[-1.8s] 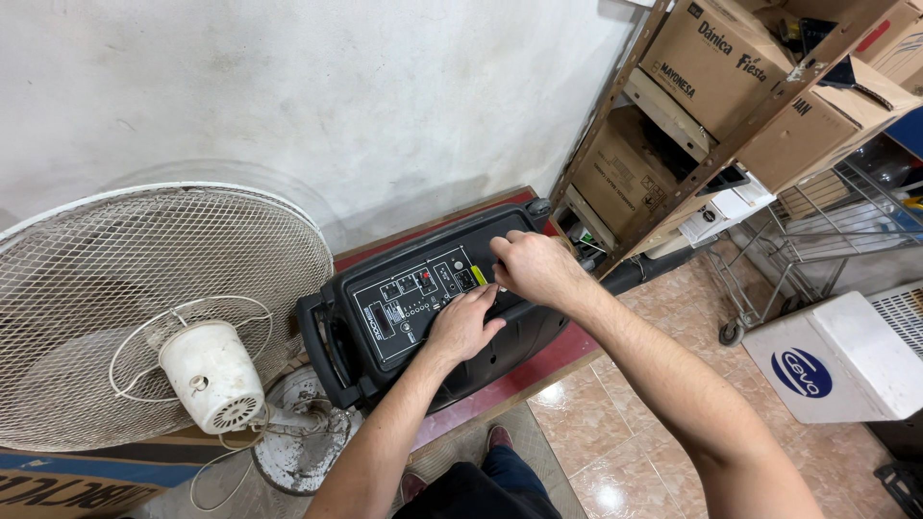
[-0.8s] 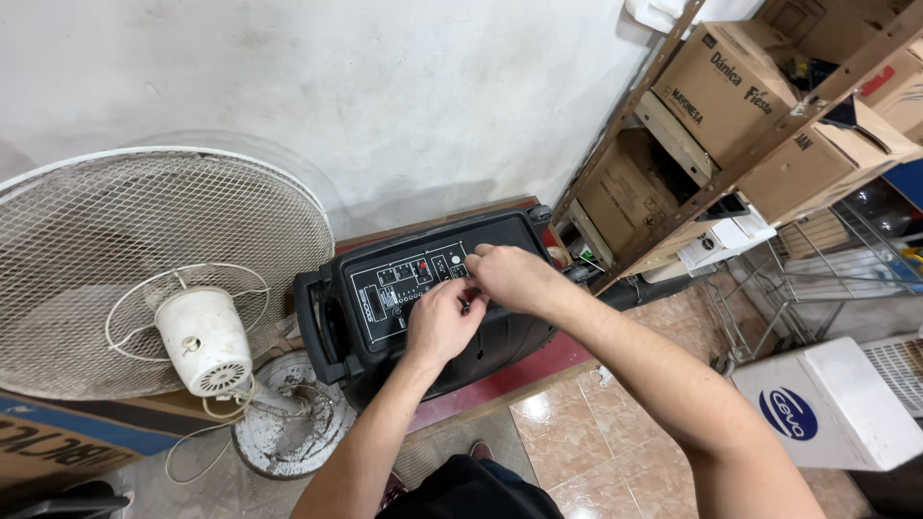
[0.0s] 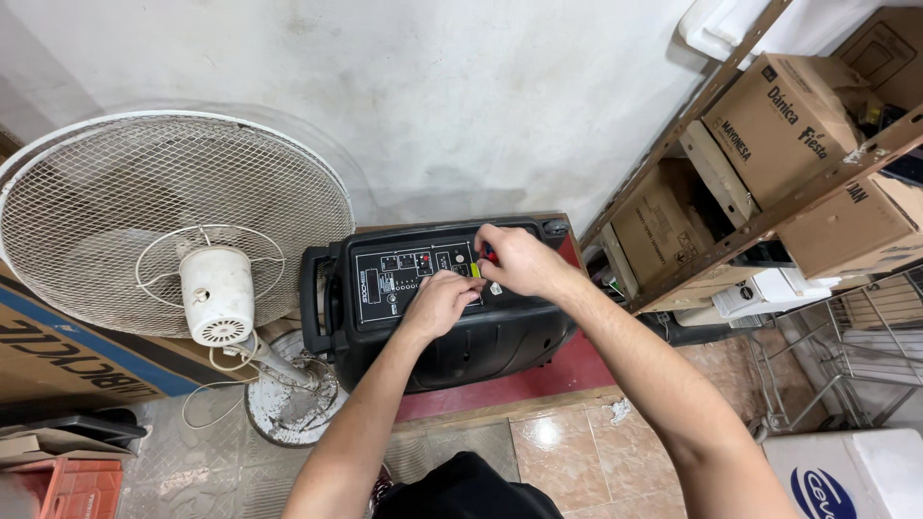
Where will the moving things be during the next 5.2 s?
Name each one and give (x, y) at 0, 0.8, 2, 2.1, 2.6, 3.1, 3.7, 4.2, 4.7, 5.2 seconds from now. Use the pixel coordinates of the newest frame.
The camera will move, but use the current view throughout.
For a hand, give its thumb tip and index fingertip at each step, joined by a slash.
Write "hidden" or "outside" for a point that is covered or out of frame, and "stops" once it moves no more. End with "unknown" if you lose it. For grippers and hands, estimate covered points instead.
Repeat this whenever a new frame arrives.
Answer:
red-handled screwdriver: (489, 259) (475, 268) (485, 283) (486, 282) (485, 288) (483, 288) (491, 300) stops
left hand: (477, 295)/(482, 284) (481, 298)/(481, 299) (481, 310)/(484, 307) stops
right hand: (481, 267)/(482, 251) (474, 276)/(467, 261) (487, 287)/(486, 267) (496, 287)/(488, 273) (486, 288)/(491, 277) (488, 297)/(488, 276) (497, 296)/(489, 265) (485, 286)/(508, 289) (492, 294)/(498, 285) (489, 299)/(495, 275)

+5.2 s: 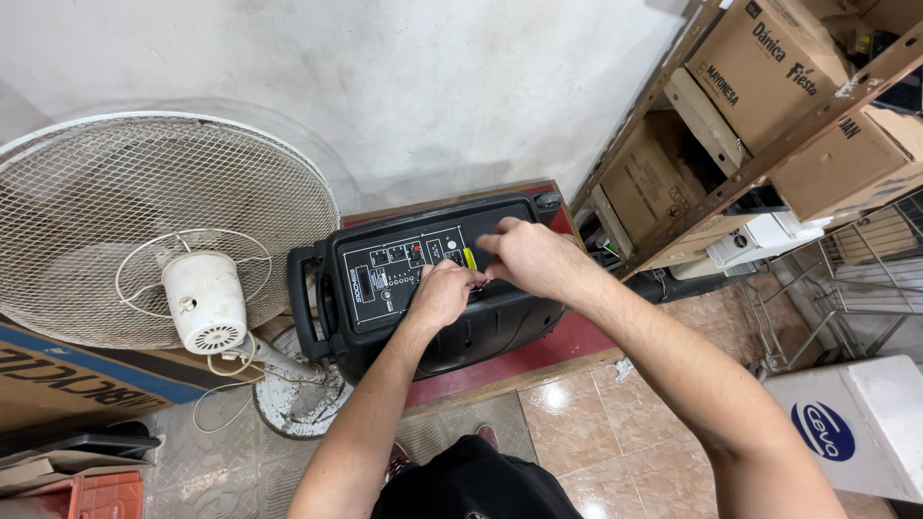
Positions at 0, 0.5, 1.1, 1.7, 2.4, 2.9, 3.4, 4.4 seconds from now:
red-handled screwdriver: (486, 277) (490, 274) (490, 267) (487, 269) (486, 267) (481, 262) (428, 197) (421, 195)
left hand: (474, 283)/(485, 283) (473, 281)/(485, 284) (489, 281)/(489, 277) (489, 286)/(490, 283) (488, 287)/(487, 287) (487, 281)/(486, 272) (423, 225)/(431, 214) (425, 223)/(431, 218)
right hand: (485, 276)/(489, 250) (484, 262)/(507, 258) (489, 252)/(501, 248) (481, 249)/(504, 255) (489, 285)/(486, 259) (482, 266)/(483, 254) (432, 198)/(429, 185) (427, 203)/(421, 190)

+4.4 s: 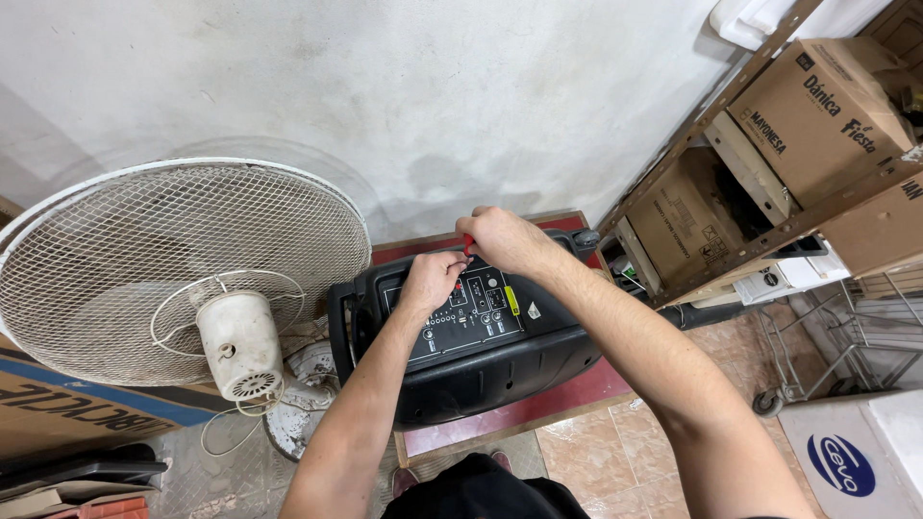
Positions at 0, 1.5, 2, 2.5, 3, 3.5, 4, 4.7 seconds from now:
red-handled screwdriver: (467, 244) (465, 255) (466, 252) (466, 253) (464, 249) (465, 250) (511, 237) (508, 232)
left hand: (464, 266)/(470, 260) (465, 269)/(466, 265) (470, 267)/(469, 263) (469, 268)/(468, 267) (467, 269)/(467, 265) (467, 268)/(466, 265) (504, 256)/(504, 251) (502, 256)/(501, 253)
right hand: (474, 251)/(468, 238) (457, 245)/(481, 243) (461, 235)/(481, 235) (458, 240)/(477, 239) (465, 256)/(469, 246) (461, 264)/(470, 242) (509, 230)/(515, 222) (510, 232)/(513, 223)

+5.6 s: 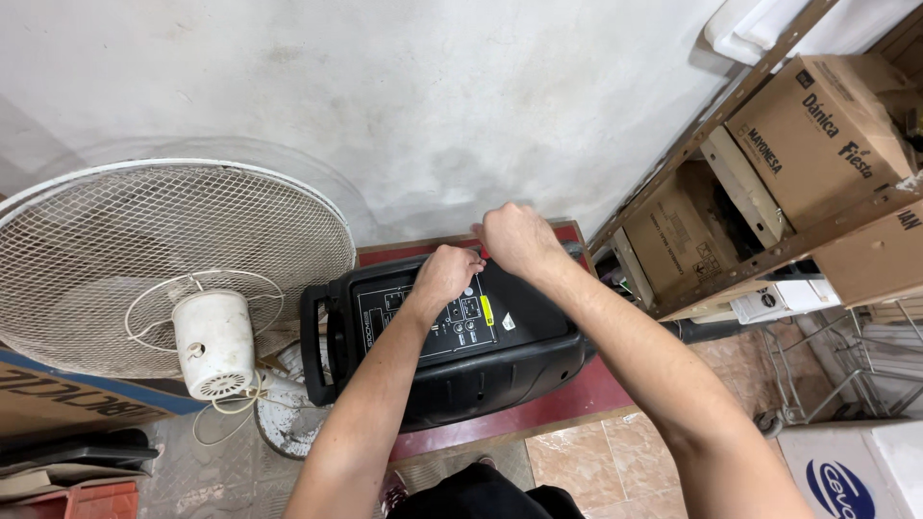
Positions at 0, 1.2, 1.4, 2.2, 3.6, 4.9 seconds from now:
red-handled screwdriver: (485, 252) (571, 282) (610, 314) (604, 400) (584, 376) hidden
left hand: (482, 270)/(482, 266) (540, 272)/(537, 272) (619, 288)/(614, 290) (601, 400)/(607, 392) (553, 418)/(551, 420) (477, 320)/(475, 315)
right hand: (480, 235)/(494, 237) (576, 288)/(585, 277) (617, 314)/(620, 306) (597, 378)/(614, 372) (554, 401)/(561, 392) (502, 331)/(490, 316)

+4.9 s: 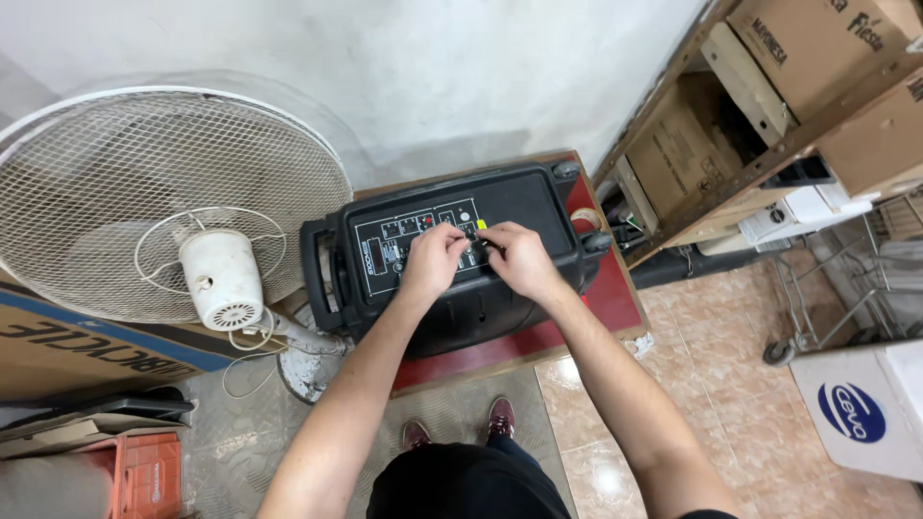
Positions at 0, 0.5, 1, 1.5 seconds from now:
left hand: (466, 241)/(464, 237) (464, 253)/(462, 246) (438, 244)/(445, 240) (402, 269)/(402, 262)
right hand: (490, 248)/(477, 234) (469, 248)/(463, 243) (465, 255)/(462, 246) (448, 254)/(459, 245)

